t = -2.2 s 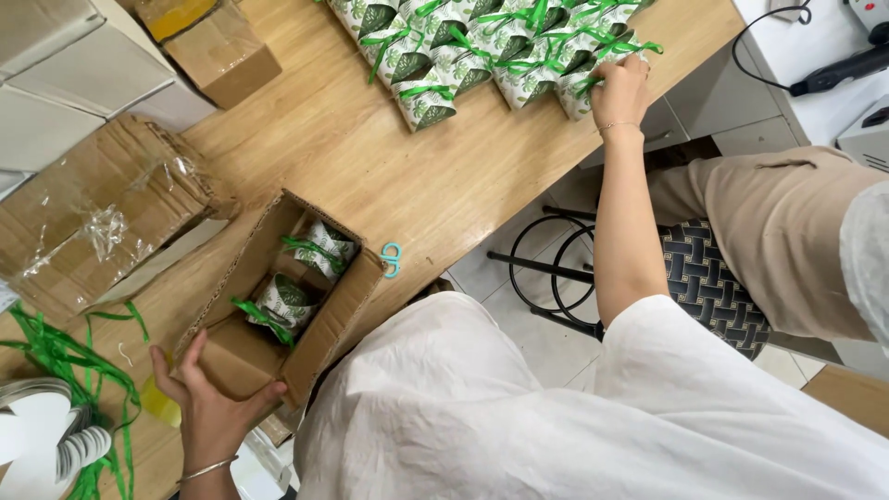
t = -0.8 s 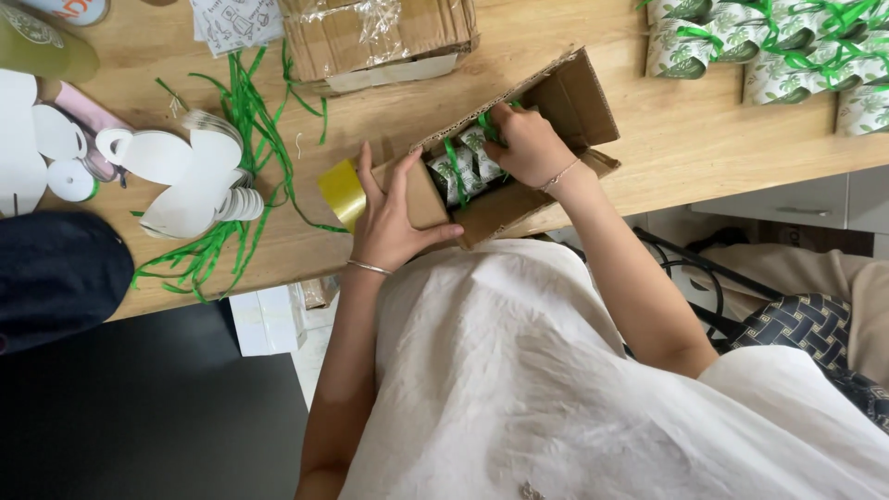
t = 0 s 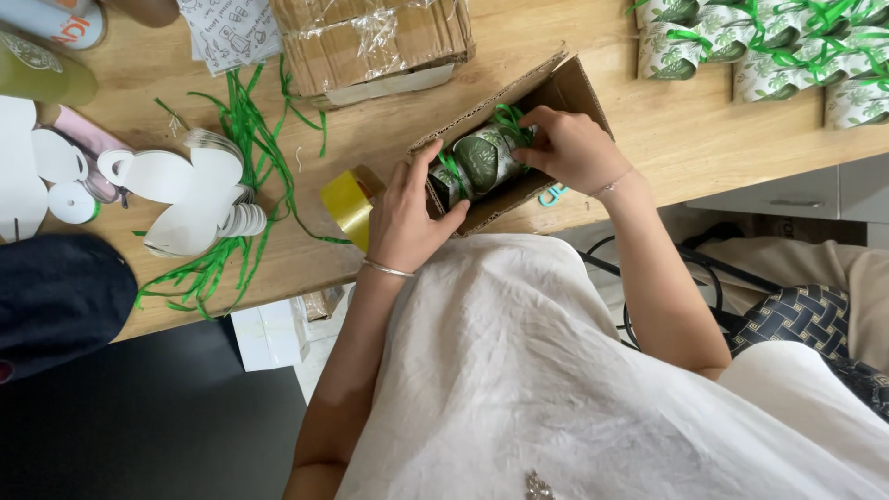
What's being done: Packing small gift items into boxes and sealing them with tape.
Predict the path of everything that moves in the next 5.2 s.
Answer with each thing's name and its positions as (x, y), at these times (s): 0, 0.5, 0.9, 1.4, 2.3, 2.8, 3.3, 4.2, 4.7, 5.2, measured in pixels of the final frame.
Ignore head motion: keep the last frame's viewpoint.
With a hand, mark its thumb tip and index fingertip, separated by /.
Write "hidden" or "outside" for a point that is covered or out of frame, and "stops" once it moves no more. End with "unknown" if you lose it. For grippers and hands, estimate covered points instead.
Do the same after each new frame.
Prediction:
small brown cardboard box: (507, 150) (507, 153) (493, 142) (491, 145) (499, 152) (484, 162) (486, 158) (494, 155) stops
leaf-patterned gift box with green ribbon: (489, 153) (486, 151) (503, 140) (503, 140) (503, 140) hidden hidden hidden hidden hidden
yellow packing tape roll: (356, 207) (356, 207) (356, 207) (356, 207) (356, 207) (356, 207) (352, 213) (460, 138) (452, 127) (472, 160)
left hand: (464, 203)/(435, 136) (467, 200)/(455, 131) (483, 217)/(436, 116) (502, 241)/(432, 124) (463, 195)/(438, 152) (466, 227)/(448, 166) (377, 214)/(349, 203) (519, 235)/(464, 109) (498, 235)/(452, 114) (452, 215)/(468, 126)
right hand: (515, 151)/(522, 122) (490, 169)/(506, 153) (536, 93)/(556, 94) (537, 171)/(533, 138) (543, 139)/(574, 85) (524, 167)/(507, 127) (528, 156)/(519, 116) (559, 154)/(571, 79) (507, 210)/(528, 155) (536, 178)/(540, 165)

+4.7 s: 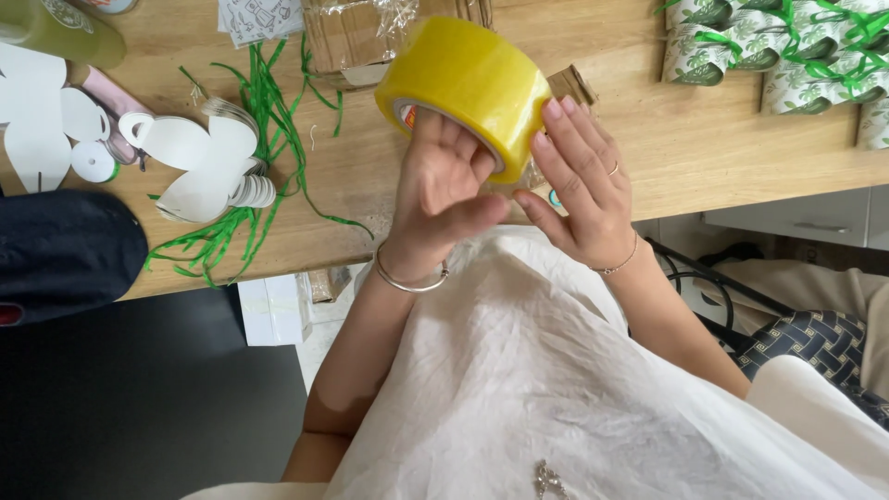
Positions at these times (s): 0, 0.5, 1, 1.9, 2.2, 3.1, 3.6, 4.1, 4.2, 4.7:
yellow packing tape roll: (464, 97) (482, 133) (487, 136) (480, 111) (467, 105) (475, 113) (470, 117) (475, 115) (474, 118) (501, 146)
left hand: (500, 205)/(465, 84) (456, 181)/(481, 101) (444, 167)/(476, 115) (538, 158)/(483, 111) (522, 150)/(479, 102) (545, 166)/(493, 116) (535, 169)/(482, 116) (534, 160)/(493, 116) (528, 159)/(497, 114) (539, 180)/(523, 125)
right hand: (513, 190)/(538, 132) (545, 160)/(549, 144) (542, 139)/(556, 132) (548, 138)/(558, 135) (544, 142)/(555, 143) (527, 150)/(534, 131) (523, 138)/(532, 121) (547, 130)/(552, 135) (544, 137)/(553, 137) (533, 134)/(554, 132)

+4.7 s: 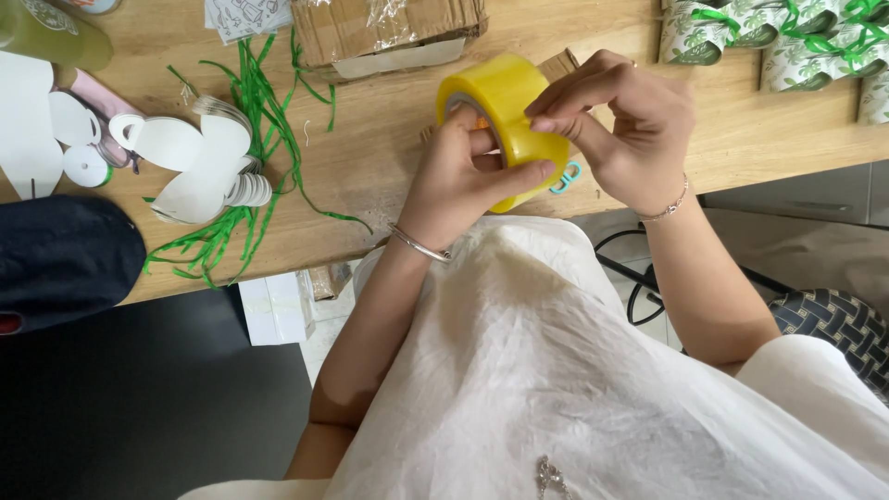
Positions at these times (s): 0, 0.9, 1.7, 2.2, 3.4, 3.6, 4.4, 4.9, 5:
yellow packing tape roll: (501, 132) (537, 191) (523, 136) (494, 104) (564, 122) (582, 149) (564, 186) (536, 161) (536, 159)
left hand: (541, 167)/(524, 111) (544, 168)/(545, 171) (560, 186)/(532, 153) (555, 133)/(512, 112) (631, 156)/(594, 119) (639, 153)/(611, 122) (602, 209)/(581, 174) (553, 149)/(559, 135) (553, 149)/(560, 137)
right hand: (534, 120)/(556, 117) (643, 16)/outside (568, 97)/(576, 25) (570, 91)/(579, 59) (691, 42)/(676, 42) (718, 37)/(713, 33) outside (478, 39)/(468, 19) (475, 41)/(469, 23)

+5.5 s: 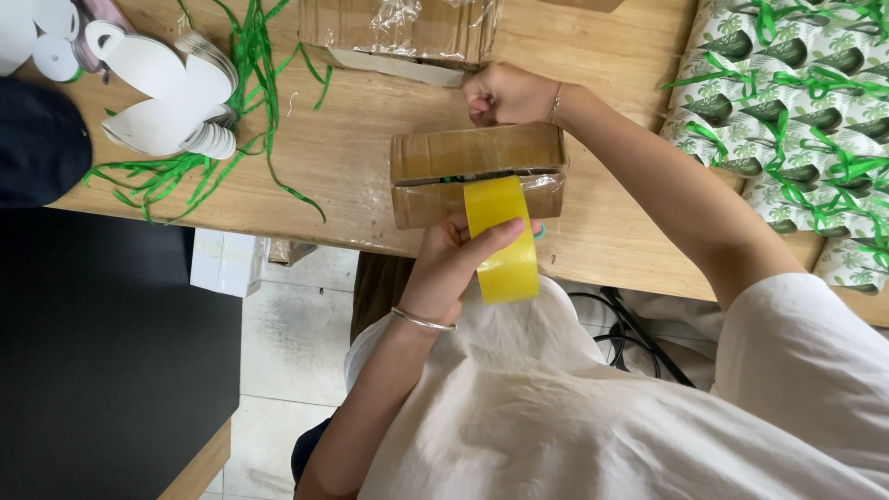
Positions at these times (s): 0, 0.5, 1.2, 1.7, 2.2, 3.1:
small brown cardboard box: (476, 174) (471, 191) (472, 182) (458, 178) (448, 176) (448, 162)
yellow packing tape roll: (500, 239) (486, 241) (470, 262) (450, 274) (451, 274) (443, 248)
left hand: (515, 227)/(525, 222) (497, 229)/(509, 216) (487, 243)/(498, 239) (467, 262)/(468, 257) (472, 264)/(461, 252) (447, 215)/(434, 231)
right hand: (488, 117)/(495, 105) (539, 110)/(565, 69) (479, 230)/(526, 158) (461, 234)/(512, 139) (487, 234)/(497, 131) (481, 215)/(511, 111)

